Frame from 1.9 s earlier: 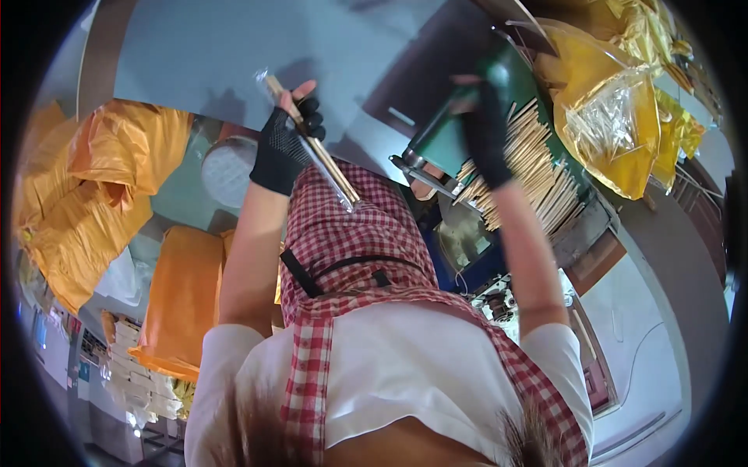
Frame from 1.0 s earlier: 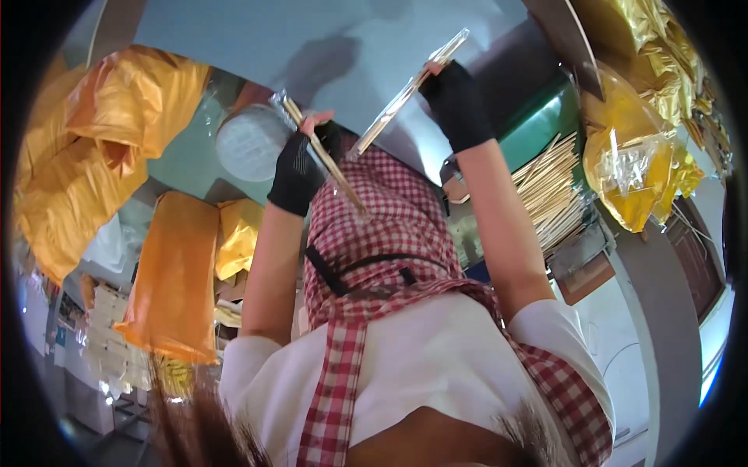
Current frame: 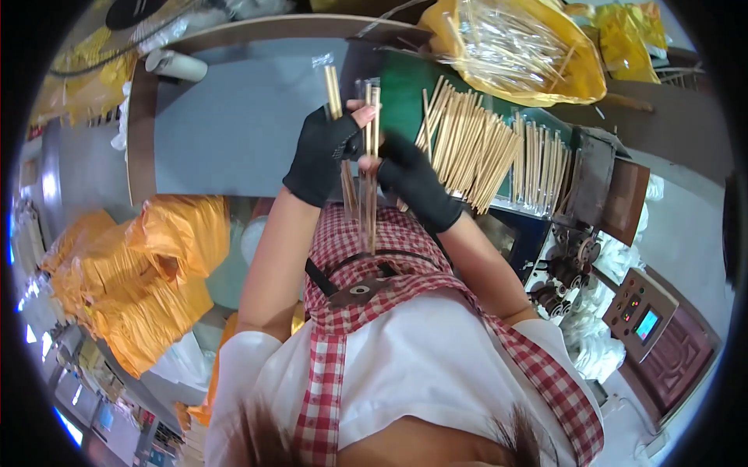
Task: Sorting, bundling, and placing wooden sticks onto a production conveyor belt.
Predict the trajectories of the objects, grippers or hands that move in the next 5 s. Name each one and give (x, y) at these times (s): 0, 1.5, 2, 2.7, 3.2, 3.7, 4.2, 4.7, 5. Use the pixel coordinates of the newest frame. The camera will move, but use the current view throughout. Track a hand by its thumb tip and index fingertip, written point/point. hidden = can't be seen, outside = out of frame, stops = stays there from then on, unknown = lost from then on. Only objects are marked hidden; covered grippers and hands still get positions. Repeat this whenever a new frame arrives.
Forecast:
plastic-wrapped chopstick pair: (340, 134) (383, 126) stops
bundle of bare wooden sticks: (470, 146) (452, 133) (414, 144) (468, 143) (469, 143) (470, 141) (473, 148) (457, 137) (444, 147)
left hand: (365, 110)/(370, 107) (445, 142)/(417, 129) (429, 172)/(419, 160) (479, 161)/(465, 125) (478, 167)/(466, 127) (477, 172)/(465, 118) (480, 164)/(465, 123) (470, 146)/(451, 115) (386, 71)/(390, 71)
right hand: (366, 169)/(366, 156) (449, 154)/(485, 154) (409, 182)/(418, 166) (463, 152)/(456, 132) (449, 143)/(452, 128) (449, 143)/(455, 125) (468, 141)/(458, 137) (434, 141)/(439, 126) (467, 144)/(443, 109)

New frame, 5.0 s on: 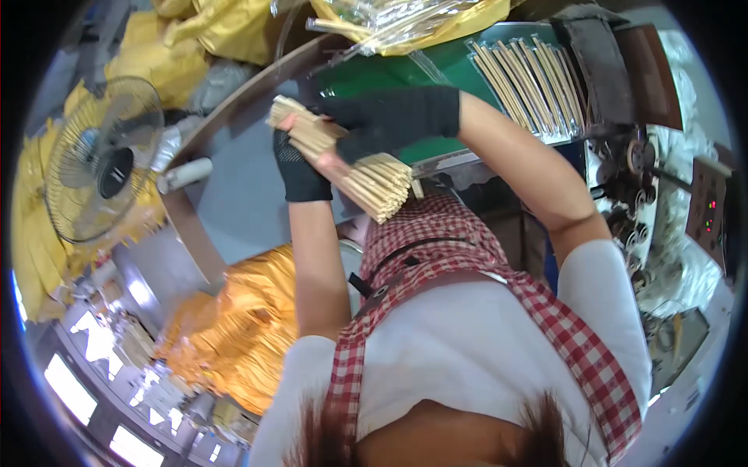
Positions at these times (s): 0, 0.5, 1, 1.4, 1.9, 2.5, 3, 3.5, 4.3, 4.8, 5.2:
bundle of bare wooden sticks: (344, 161) (215, 163) (219, 186) (283, 208) (353, 272) (463, 313) (596, 381) (664, 393) (663, 362) (663, 362) hidden
left hand: (287, 119)/(299, 109) (145, 152)/(157, 131) (151, 163)/(149, 158) (175, 213)/(188, 184) (341, 287)/(349, 264) (471, 357)/(488, 321) (589, 384)/(589, 384) (472, 293)/(480, 294) (476, 288)/(479, 282) (412, 232)/(413, 238) (356, 319)/(352, 321)
right hand: (333, 160)/(326, 128) (166, 126)/(154, 188) (160, 200)/(151, 227) (331, 252)/(305, 219) (380, 337)/(386, 298) (437, 363)/(466, 349) (559, 401)/(582, 385) (658, 408)/(667, 403) (672, 380)/(672, 378) (573, 324)/(578, 311) (545, 264)/(546, 256)

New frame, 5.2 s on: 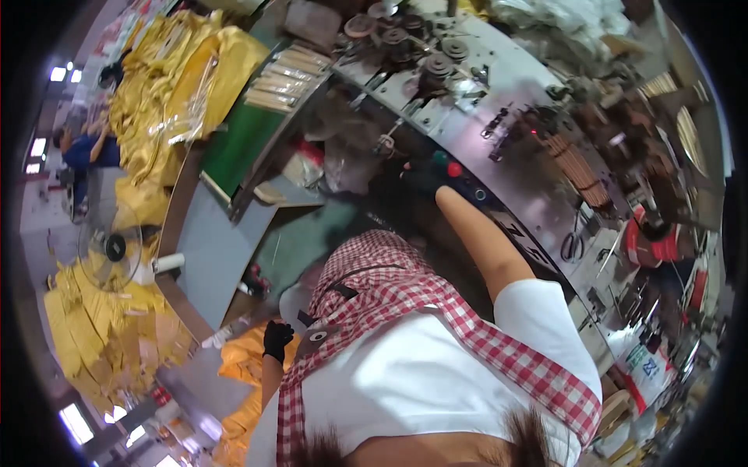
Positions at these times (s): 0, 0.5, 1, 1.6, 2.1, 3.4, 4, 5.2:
plastic-wrapped chopstick pair: (216, 189) (216, 189) (216, 189) (216, 189) (216, 189) hidden hidden (241, 179)
left hand: (294, 333)/(292, 336) (300, 354)/(298, 353) (384, 218)/(383, 205) (435, 171)/(430, 166) (443, 167)/(426, 169) (305, 305)/(304, 305) (251, 258)/(253, 259) (214, 154)/(226, 152)
right hand: (402, 175)/(405, 170) (468, 153)/(470, 149) (504, 108)/(508, 100) (506, 106)/(512, 103) (494, 97)/(506, 85) (373, 240)/(372, 229) (315, 203)/(317, 194) (251, 180)/(252, 182)

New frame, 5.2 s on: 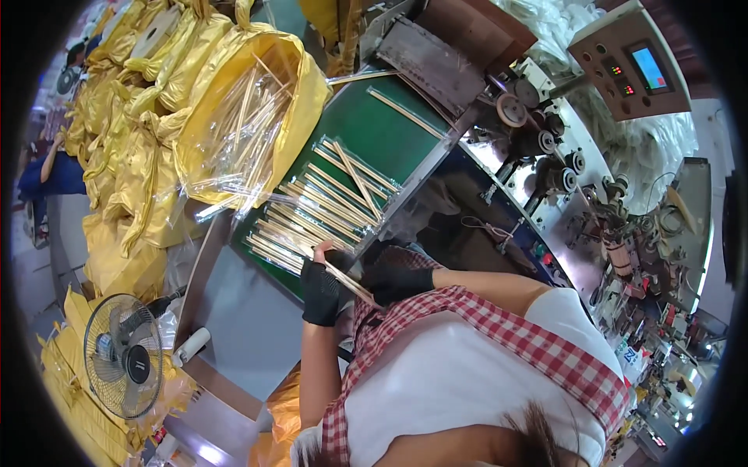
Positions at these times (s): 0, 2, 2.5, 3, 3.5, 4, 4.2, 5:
plastic-wrapped chopstick pair: (344, 277) (280, 325) (287, 263) (271, 298) (294, 307) (261, 294) (274, 301) (239, 320)
plastic-wrapped chopstick pair: hidden (367, 204) (343, 327) (331, 369) (343, 379) (331, 359) (339, 361) (309, 367)
plastic-wrapped wooden stick: hidden hidden (324, 258) (345, 298) (388, 179) hidden hidden hidden
plastic-wrapped chopstick pair: hidden hidden hidden hidden hidden (350, 328) (353, 339) (305, 337)
left hand: (317, 256)/(331, 250) (309, 326)/(304, 316) (329, 293)/(324, 292) (314, 341)/(312, 335) (327, 352)/(331, 351) (265, 331)/(278, 316) (290, 333)/(303, 322) (243, 343)/(246, 336)
right hand: (369, 282)/(364, 282) (357, 177)/(352, 173) (342, 260)/(338, 259) (320, 293)/(321, 296) (343, 136)/(343, 144) (320, 306)/(318, 314) (334, 329)/(335, 335) (338, 343)/(344, 345)

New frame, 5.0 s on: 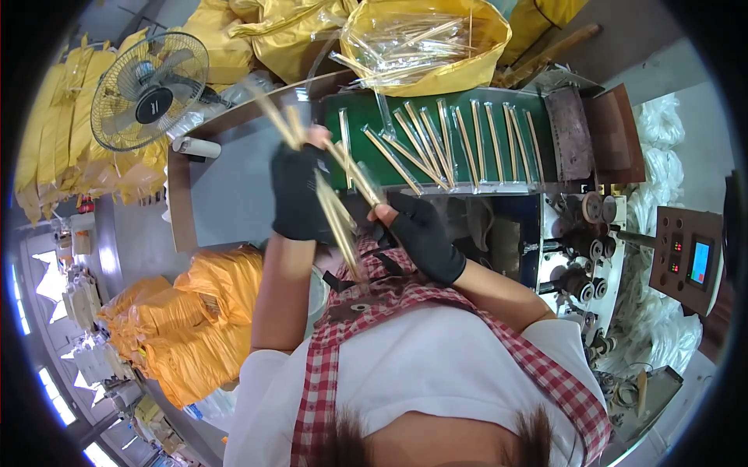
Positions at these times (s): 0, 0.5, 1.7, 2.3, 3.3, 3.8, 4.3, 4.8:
plastic-wrapped chopstick pair: (292, 140) (266, 152) (252, 128) (315, 131) (301, 135) (281, 152) (289, 131) (310, 144)
plastic-wrapped chopstick pair: (330, 210) (308, 203) (318, 165) (346, 184) (338, 169) hidden hidden hidden
plastic-wrapped chopstick pair: (360, 181) (340, 195) hidden hidden hidden hidden hidden hidden
left hand: (308, 135)/(314, 136) (278, 138)/(293, 145) (281, 106)/(294, 96) (333, 135)/(352, 155) (298, 112)/(318, 116) (250, 127)/(269, 110) (255, 120)/(281, 107) (254, 107)/(274, 107)
right hand: (381, 210)/(374, 221) (424, 52)/(430, 55) (460, 102)/(455, 112) (385, 185)/(377, 173) (346, 160)/(350, 151) (358, 106)/(355, 114) (332, 164)/(333, 170) (361, 188)/(369, 194)

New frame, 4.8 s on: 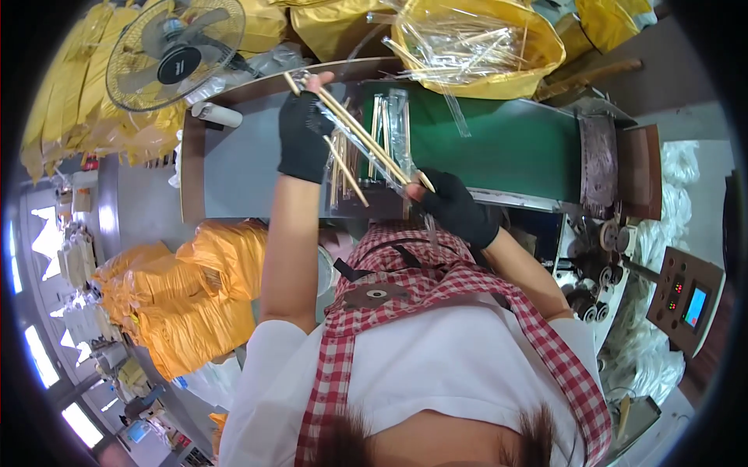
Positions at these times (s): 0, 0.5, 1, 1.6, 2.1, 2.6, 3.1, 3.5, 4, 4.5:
plastic-wrapped chopstick pair: (362, 133) (367, 116) (394, 136) (392, 173) (387, 177) (302, 162) (324, 221) (359, 187) (408, 225) (429, 208)
left hand: (303, 81)/(324, 85) (300, 76)/(321, 72) (278, 95)/(284, 89) (327, 175)/(322, 181) (320, 164)/(321, 167) (247, 185)/(244, 191) (278, 194)/(279, 201) (336, 106)/(344, 126) (417, 132)/(424, 144) (435, 180)/(447, 177)
right hand: (411, 188)/(416, 194) (434, 175)/(437, 188) (462, 178)/(468, 188) (464, 195)/(467, 193) (458, 188)/(465, 188) (520, 127)/(518, 130) (482, 68)/(478, 72) (469, 63)/(433, 68) (483, 104)/(460, 106) (457, 163)/(443, 167)

